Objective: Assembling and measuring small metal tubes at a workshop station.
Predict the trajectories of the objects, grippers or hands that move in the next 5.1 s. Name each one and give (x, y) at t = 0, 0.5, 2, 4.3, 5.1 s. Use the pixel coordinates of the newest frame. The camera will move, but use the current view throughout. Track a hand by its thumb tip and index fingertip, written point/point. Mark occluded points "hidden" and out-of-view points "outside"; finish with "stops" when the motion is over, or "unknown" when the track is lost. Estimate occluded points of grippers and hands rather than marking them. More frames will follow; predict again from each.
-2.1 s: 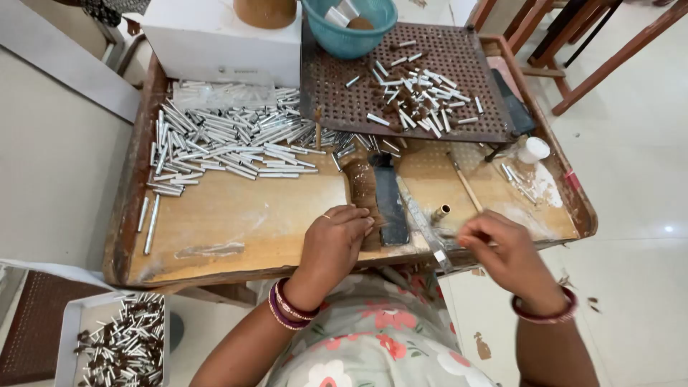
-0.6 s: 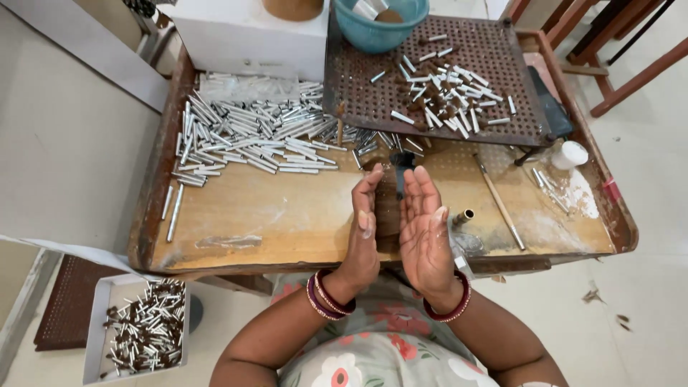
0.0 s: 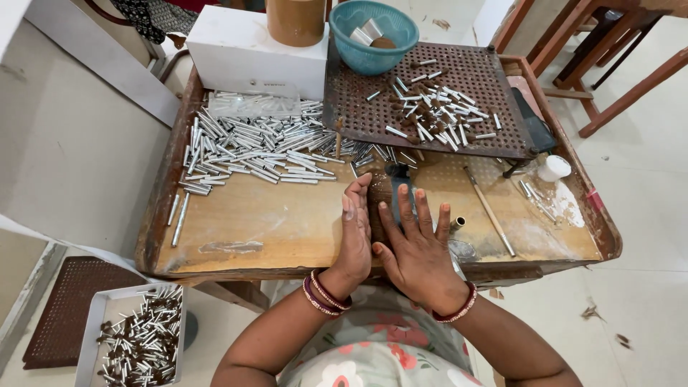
left hand: (344, 199)/(370, 175) (348, 207)/(371, 180) (543, 383)/(558, 322) unknown
right hand: (378, 246)/(383, 205) (387, 238)/(397, 200) (486, 207)/(491, 195) (498, 214)/(503, 203) (483, 241)/(491, 230)

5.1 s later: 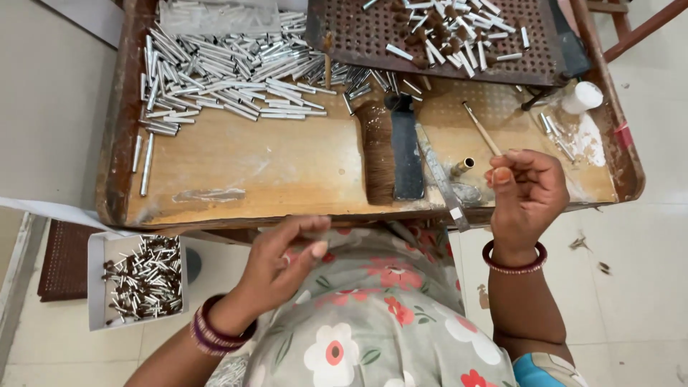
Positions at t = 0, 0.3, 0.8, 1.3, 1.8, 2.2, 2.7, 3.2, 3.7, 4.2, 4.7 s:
small brass cylinder mould: (462, 167) (462, 167) (462, 167) (462, 167) (462, 167) (462, 167) (471, 168) (480, 169) (488, 170) (492, 168) (485, 170)
tuft of brown bristles: hidden hidden hidden hidden hidden (440, 200) (473, 178) (473, 170) hidden hidden hidden
left hand: (325, 248)/(327, 219) (351, 175)/(359, 136) (355, 182)/(342, 149) (377, 197)/(373, 184) (414, 196)/(406, 200) (433, 195)/(423, 206) (457, 179)/(480, 131) (453, 181)/(479, 128) (375, 143)/(364, 150) (367, 148)/(359, 152) (363, 149)/(357, 149)
right hand: (502, 171)/(512, 158) (414, 204)/(419, 181) (382, 187)/(381, 180) (387, 186)/(392, 184) (423, 198)/(431, 195) (455, 203)/(459, 196) (482, 171)/(480, 172) (462, 196)/(478, 156) (460, 172)/(474, 163) (460, 173)/(475, 167) (451, 176)/(472, 170)

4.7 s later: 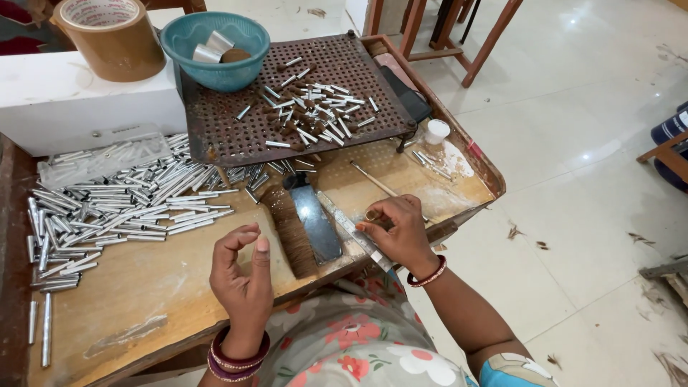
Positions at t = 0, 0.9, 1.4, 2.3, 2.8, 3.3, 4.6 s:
tuft of brown bristles: hidden hidden hidden (369, 210) (367, 246) (360, 256) hidden
left hand: (262, 241)/(258, 241) (246, 237)/(253, 245) (247, 239)/(247, 240) (263, 245)/(260, 244) (349, 251)/(354, 245) (351, 255)/(352, 259) (234, 234)/(233, 230)
right hand: (357, 228)/(372, 217) (354, 219)/(368, 210) (354, 221)/(367, 213) (368, 203)/(373, 204) (387, 237)/(385, 235) (368, 257)/(368, 249) (354, 252)/(360, 245)

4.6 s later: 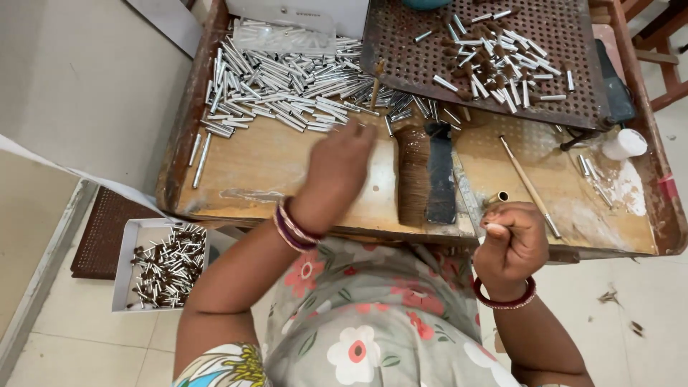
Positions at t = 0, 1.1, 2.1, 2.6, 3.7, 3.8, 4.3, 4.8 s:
wooden stick with metal tip: (530, 187) (530, 187) (530, 187) (530, 187) (530, 187) (548, 173) (496, 227) (474, 225)
tuft of brown bristles: hidden (482, 236) (486, 236) (480, 241) (444, 201) (441, 199) (426, 191) (410, 183)
small silver metal tube: hidden (467, 233) (461, 232) (461, 237) (427, 192) (423, 190) (417, 178) (420, 188)
left hand: (372, 150)/(373, 146) (446, 236)/(462, 221) (444, 234)/(456, 221) (453, 240)/(454, 230) (424, 196)/(425, 188) (420, 192)/(422, 185) (414, 178)/(417, 174) (421, 192)/(422, 191)
right hand: (490, 222)/(493, 220) (497, 237)/(483, 230) (460, 277)/(484, 219) (466, 292)/(486, 223) (527, 181)/(543, 174) (528, 184)/(539, 183) (492, 238)/(502, 231) (478, 234)/(487, 228)

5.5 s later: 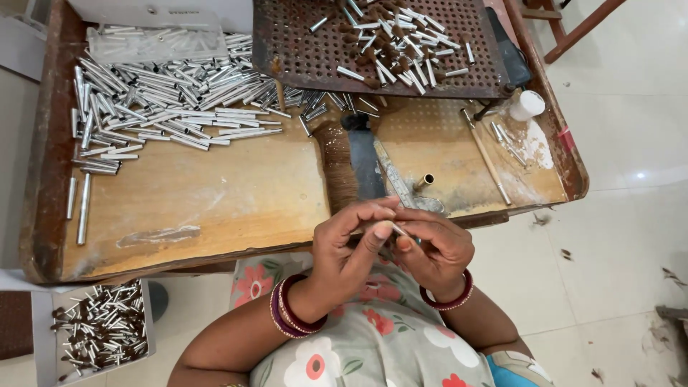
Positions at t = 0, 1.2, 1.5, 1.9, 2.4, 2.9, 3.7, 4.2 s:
tuft of brown bristles: hidden (393, 216) (416, 230) (431, 244) (424, 245) (408, 230) hidden hidden
small silver metal tube: (397, 229) (397, 233) (423, 246) (440, 259) (433, 259) (412, 244) hidden hidden
left hand: (387, 227)/(387, 215) (400, 239)/(399, 246) (421, 253)/(419, 252) (406, 288)/(401, 271) (408, 274)/(400, 264) (411, 247)/(410, 238) (359, 235)/(350, 171) (313, 210)/(268, 174)
right hand: (397, 238)/(400, 224) (400, 260)/(409, 256) (422, 263)/(435, 252) (445, 263)/(444, 257) (439, 267)/(439, 259) (410, 266)/(412, 246) (385, 225)/(389, 211) (355, 234)/(356, 224)

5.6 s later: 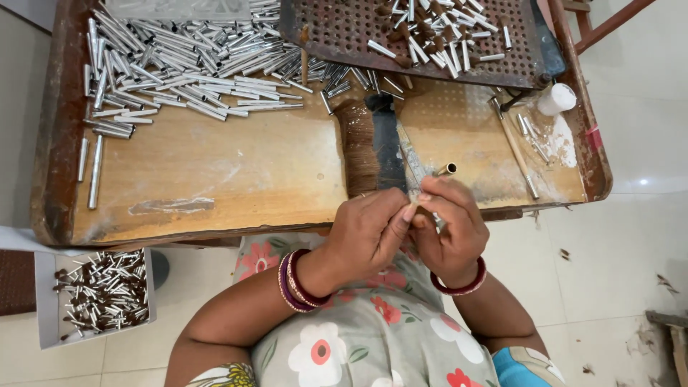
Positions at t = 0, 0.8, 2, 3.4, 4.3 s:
small brass cylinder mould: (446, 171) hidden (464, 171) (464, 165) (451, 160)
tuft of brown bristles: (416, 206) (449, 173) hidden hidden (453, 184)
left hand: (414, 209)/(404, 214) (430, 178)/(455, 120) (342, 152)/(334, 158) (333, 152)/(326, 147) (415, 184)/(412, 163)
right hand: (417, 215)/(425, 203) (453, 165)/(452, 166) (435, 172)/(452, 165) (433, 170)/(456, 166) (481, 182)/(473, 176)

